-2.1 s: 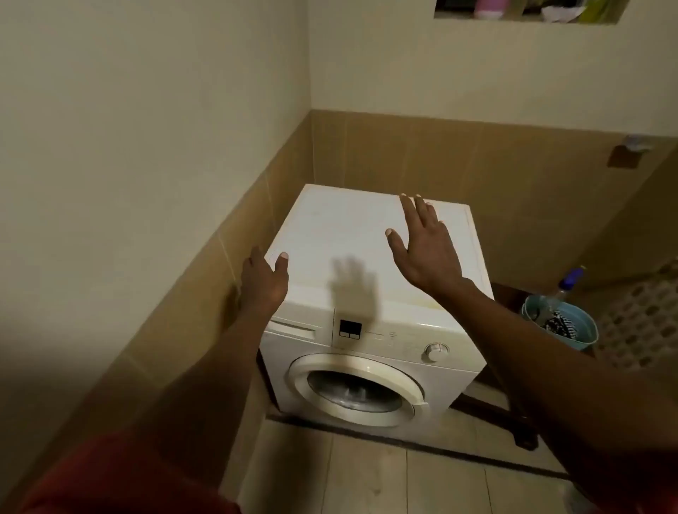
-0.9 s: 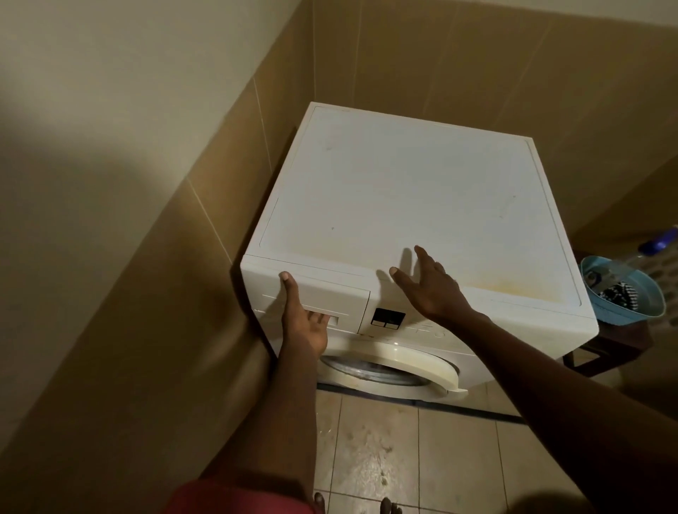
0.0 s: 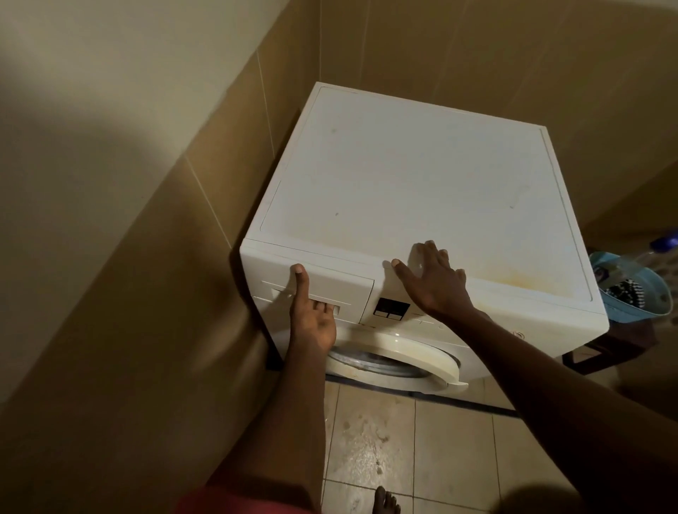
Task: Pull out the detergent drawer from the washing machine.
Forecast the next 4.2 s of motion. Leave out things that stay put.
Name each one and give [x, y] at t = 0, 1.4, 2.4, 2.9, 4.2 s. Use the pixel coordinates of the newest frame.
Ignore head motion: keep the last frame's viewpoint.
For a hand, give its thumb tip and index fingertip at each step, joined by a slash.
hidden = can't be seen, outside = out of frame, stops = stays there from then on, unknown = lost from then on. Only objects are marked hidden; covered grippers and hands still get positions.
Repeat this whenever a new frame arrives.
white detergent drawer with blue insert: [311, 291] [303, 302] [289, 328] [289, 325] [287, 381]
left hand: [304, 270]/[313, 270] [304, 299]/[299, 294] [280, 359]/[283, 351] [280, 356]/[285, 353] [277, 435]/[280, 416]
right hand: [395, 260]/[412, 255] [400, 269]/[412, 249] [330, 324]/[312, 291] [323, 323]/[309, 282] [340, 376]/[325, 337]

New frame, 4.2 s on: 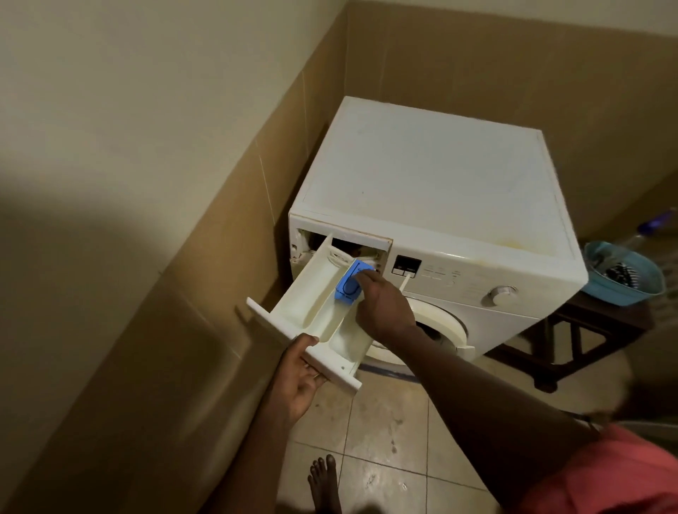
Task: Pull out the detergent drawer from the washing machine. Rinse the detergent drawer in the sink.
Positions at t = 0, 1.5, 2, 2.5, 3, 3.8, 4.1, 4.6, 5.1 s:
white detergent drawer with blue insert: [326, 307] outside hidden hidden hidden hidden hidden hidden hidden
left hand: [320, 342]/[321, 334] outside unknown
right hand: [368, 303]/[356, 277] outside unknown

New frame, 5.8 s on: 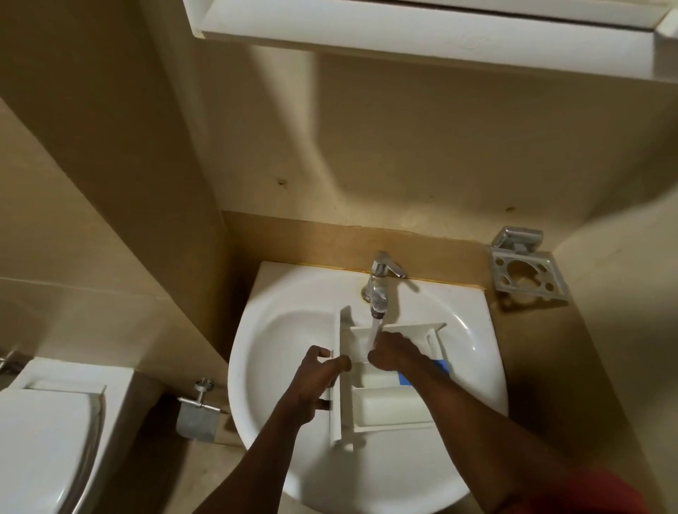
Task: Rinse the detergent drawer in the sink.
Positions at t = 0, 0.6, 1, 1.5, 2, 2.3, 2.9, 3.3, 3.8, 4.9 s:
white detergent drawer with blue insert: [381, 379] [377, 373] [376, 374] [373, 371] [387, 377] [381, 373] [369, 373] [369, 370] [370, 375] [358, 369]
left hand: [349, 367]/[338, 359] [337, 358]/[325, 354] [342, 352]/[325, 351] [335, 355]/[325, 363] [343, 340]/[341, 364] [342, 345]/[333, 365] [331, 347]/[315, 349] [329, 353]/[315, 355] [331, 355]/[318, 353] [321, 343]/[299, 345]
right hand: [372, 353]/[377, 347] [352, 351]/[362, 355] [386, 351]/[392, 355] [375, 334]/[382, 331] [371, 359]/[352, 360] [355, 355]/[341, 356] [355, 343]/[341, 342] [373, 327]/[381, 327] [377, 342]/[382, 336] [388, 340]/[406, 340]

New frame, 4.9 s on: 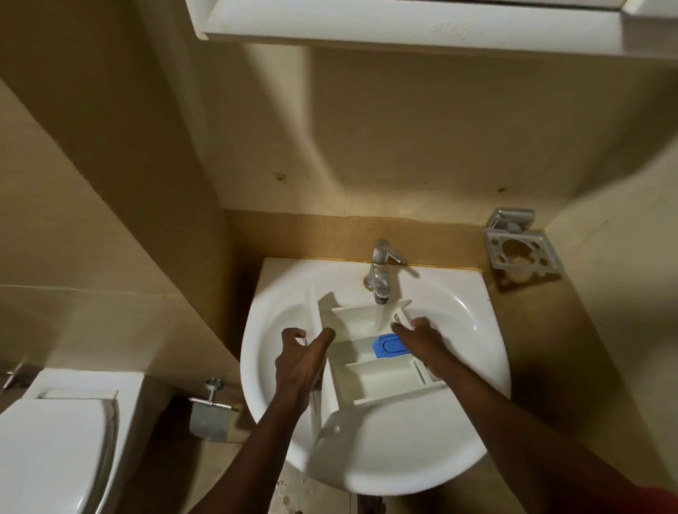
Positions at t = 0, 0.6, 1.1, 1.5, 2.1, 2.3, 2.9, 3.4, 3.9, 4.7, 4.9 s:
white detergent drawer with blue insert: [366, 353] [341, 374] [352, 394] [355, 377] [360, 352] [359, 342] [351, 343] [350, 343] [354, 345] [346, 336] [347, 342]
left hand: [329, 329]/[307, 334] [277, 308]/[263, 328] [323, 341]/[307, 352] unknown
right hand: [393, 324]/[410, 324] [377, 342]/[371, 347] [338, 328]/[337, 328] [345, 315]/[336, 310] [391, 300]/[389, 287] [402, 304]/[394, 298] [384, 369]/[377, 369] [382, 371]/[378, 374] [390, 370]/[376, 379] [406, 322]/[393, 317] [411, 351]/[382, 342]

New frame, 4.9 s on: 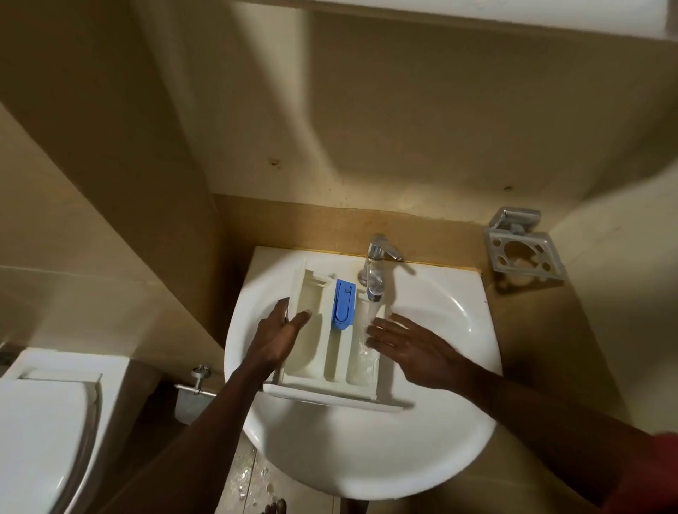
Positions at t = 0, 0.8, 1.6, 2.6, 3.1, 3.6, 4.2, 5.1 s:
white detergent drawer with blue insert: [337, 339] [340, 343] [357, 349] [352, 346] [355, 346] [354, 341] [349, 345] [353, 350]
left hand: [307, 308]/[301, 299] [313, 306]/[304, 300] [323, 322]/[314, 319] [319, 323]/[309, 314] [316, 325]/[308, 315] [319, 322]/[312, 318] [316, 324]/[310, 319] [323, 336]/[309, 331]
right hand: [403, 351]/[373, 341] [392, 337]/[368, 326] [379, 319]/[367, 310] [364, 364]/[350, 364] [373, 342]/[364, 349] [330, 352]/[326, 344] [357, 362]/[338, 346] [382, 303]/[368, 297]

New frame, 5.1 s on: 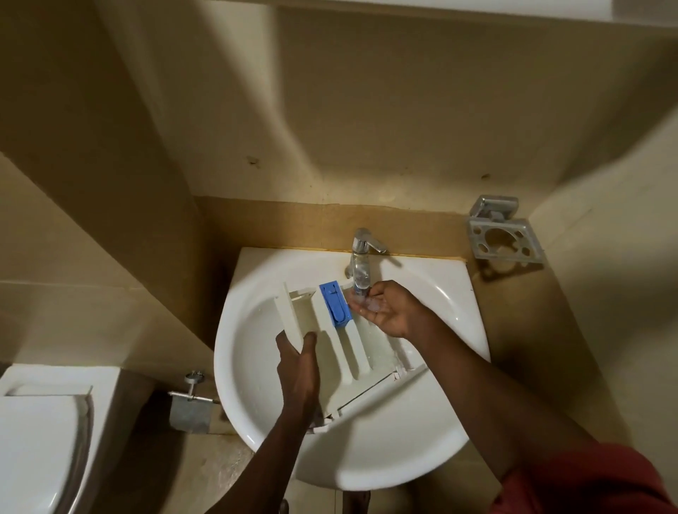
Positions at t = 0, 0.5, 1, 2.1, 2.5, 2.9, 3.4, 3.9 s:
white detergent drawer with blue insert: [343, 344] [328, 340] [332, 347] [331, 343] [330, 342] [323, 340] [333, 341] [327, 343]
left hand: [312, 332]/[299, 328] [298, 335]/[282, 338] [321, 351]/[293, 351] [318, 361]/[297, 352] [324, 357]/[295, 348] [319, 357]/[291, 343] [319, 359]/[297, 345] [320, 353]/[291, 346]
right hand: [369, 296]/[356, 291] [358, 322]/[341, 325] [354, 349]/[348, 351] [357, 316]/[343, 310] [359, 354]/[349, 357] [355, 352]/[321, 334] [369, 325]/[359, 318] [358, 307]/[349, 296]

